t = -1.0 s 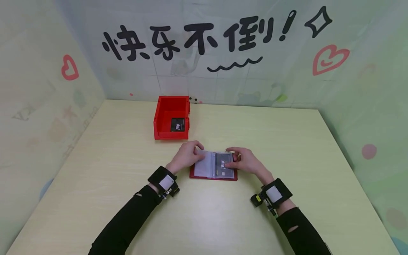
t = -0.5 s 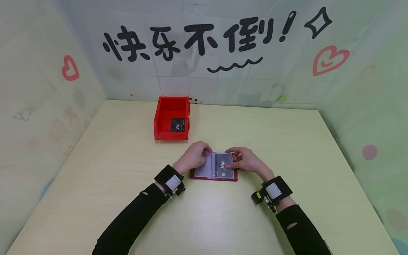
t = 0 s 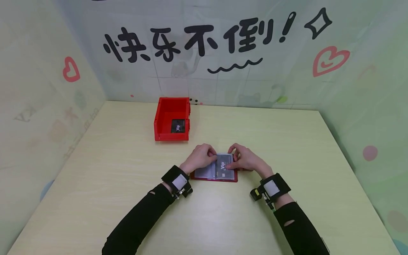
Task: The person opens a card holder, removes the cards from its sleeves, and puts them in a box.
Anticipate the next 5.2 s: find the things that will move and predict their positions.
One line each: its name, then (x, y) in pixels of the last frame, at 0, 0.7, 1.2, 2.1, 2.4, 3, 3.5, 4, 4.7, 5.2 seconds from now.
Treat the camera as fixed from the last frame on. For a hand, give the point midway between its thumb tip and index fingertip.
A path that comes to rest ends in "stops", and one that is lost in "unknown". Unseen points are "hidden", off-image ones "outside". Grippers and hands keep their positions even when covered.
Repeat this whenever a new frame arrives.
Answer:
black VIP card: (224, 166) (224, 166) (224, 167) (222, 167) (222, 167) (221, 166) (221, 166) (217, 166) (207, 160) (194, 146)
left hand: (214, 155) (212, 155) (210, 154) (214, 158) (213, 159) (212, 159) (211, 163) (207, 160) (201, 155) (188, 142)

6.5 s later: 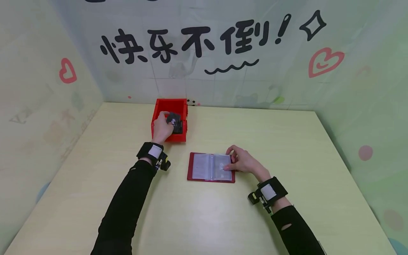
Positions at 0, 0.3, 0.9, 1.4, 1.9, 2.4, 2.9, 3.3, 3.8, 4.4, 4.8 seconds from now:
left hand: (169, 118) (172, 122) (176, 127) (177, 131) (182, 125) (207, 159) (208, 163) (210, 161) (214, 159) (204, 156) (202, 155)

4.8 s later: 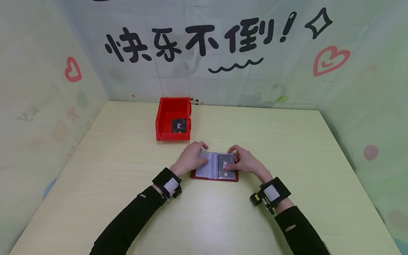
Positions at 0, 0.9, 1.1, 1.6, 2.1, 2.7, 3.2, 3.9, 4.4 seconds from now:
black VIP card: (226, 166) (226, 166) (226, 166) (226, 166) (226, 166) (224, 166) (221, 164) (214, 163) (202, 157)
left hand: (206, 154) (214, 155) (215, 155) (215, 159) (214, 161) (213, 161) (213, 163) (210, 159) (198, 149)

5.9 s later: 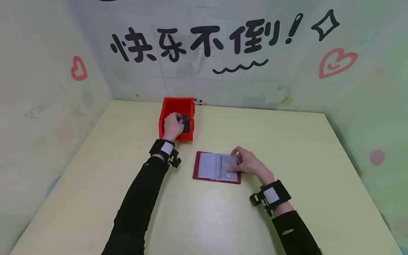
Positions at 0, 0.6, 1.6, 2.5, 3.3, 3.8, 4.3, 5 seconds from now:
left hand: (180, 120) (184, 129) (208, 160) (204, 156) (206, 155) (216, 157) stops
right hand: (227, 161) (227, 161) (230, 160) (215, 159) (227, 160) stops

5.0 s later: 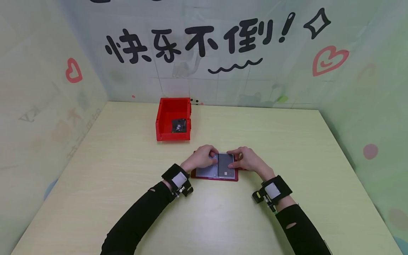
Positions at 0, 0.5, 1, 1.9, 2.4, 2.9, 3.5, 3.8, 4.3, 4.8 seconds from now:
plain black chip card: (226, 166) (226, 166) (226, 166) (224, 166) (222, 165) (216, 164) (214, 164) (209, 161) (196, 149) (178, 131)
left hand: (215, 157) (216, 154) (216, 157) (215, 158) (212, 157) (209, 156) (207, 159) (205, 155) (192, 145) (172, 128)

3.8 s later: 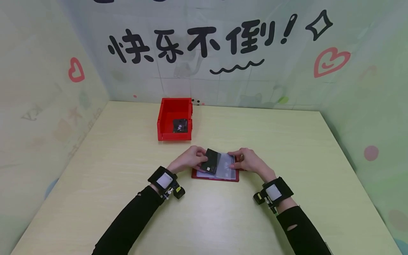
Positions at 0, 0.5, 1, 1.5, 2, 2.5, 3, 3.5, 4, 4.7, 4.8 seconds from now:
plain black chip card: (210, 161) (198, 149) (180, 131) (176, 120) (182, 123) stops
left hand: (206, 155) (193, 145) (174, 128) (170, 118) (178, 123) (180, 128) (180, 131) (200, 138) (217, 161) stops

